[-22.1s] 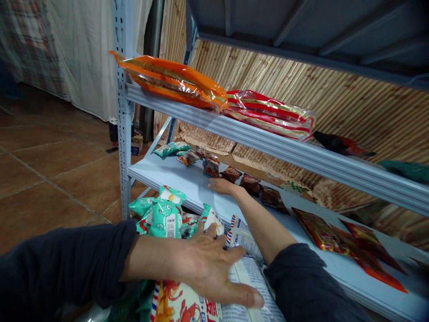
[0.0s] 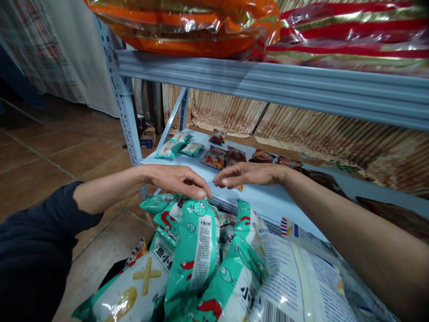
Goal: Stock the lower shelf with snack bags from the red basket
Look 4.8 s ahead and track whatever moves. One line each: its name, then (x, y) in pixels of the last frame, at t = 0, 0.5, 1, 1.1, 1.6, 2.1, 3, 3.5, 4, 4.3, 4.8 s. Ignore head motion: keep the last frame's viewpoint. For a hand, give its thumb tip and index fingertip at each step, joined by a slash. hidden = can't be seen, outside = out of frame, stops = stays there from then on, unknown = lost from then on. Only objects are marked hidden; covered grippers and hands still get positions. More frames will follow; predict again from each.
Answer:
large white and orange shrimp snack bag: (295, 286) (295, 286) (295, 286) (295, 286) (340, 298) (335, 272) (300, 288) stops
twin pack of teal snack bags: (178, 204) (178, 204) (178, 204) (178, 204) (178, 204) (178, 204) (178, 204) (178, 204) (187, 196) (181, 194) (171, 187)
left hand: (205, 201)/(212, 201) (212, 194)/(219, 195) (283, 292)/(329, 274) outside (301, 277)/(337, 260) (299, 267)/(334, 243) (194, 183)/(186, 192) (196, 184)/(196, 179) (194, 181)/(193, 182) (189, 174)/(190, 171) (174, 164)/(179, 160)
right hand: (223, 184)/(213, 185) (220, 192)/(211, 194) (227, 193)/(220, 191) (223, 193)/(218, 192) (225, 190)/(219, 188) (231, 176)/(223, 175) (215, 186)/(210, 185) (205, 191)/(201, 185) (207, 191)/(201, 184) (210, 183)/(206, 180) (213, 189)/(202, 197)

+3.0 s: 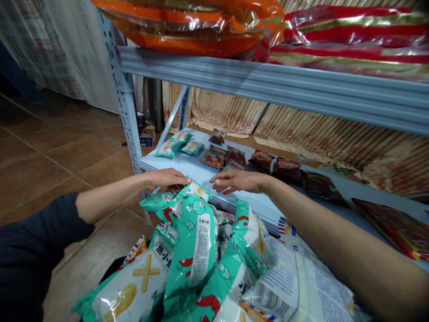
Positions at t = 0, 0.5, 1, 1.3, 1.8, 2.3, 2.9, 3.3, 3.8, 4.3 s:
twin pack of teal snack bags: (190, 194) (190, 194) (186, 194) (181, 192) (171, 185) (172, 161) (201, 155) (209, 157) (210, 152) (206, 155)
left hand: (194, 181)/(185, 190) (196, 182)/(196, 178) (194, 179)/(192, 180) (189, 172)/(190, 170) (174, 162)/(179, 158) (165, 148)/(172, 141) (194, 147)/(205, 126) (208, 152)/(216, 143) (205, 150)/(204, 146) (194, 152)/(197, 144)
right hand: (215, 184)/(209, 184) (205, 190)/(200, 183) (207, 190)/(201, 183) (210, 182)/(206, 179) (213, 187)/(202, 195) (211, 172)/(203, 186) (234, 143)/(231, 143) (236, 144)/(236, 143) (216, 159)/(216, 156) (210, 166)/(210, 156)

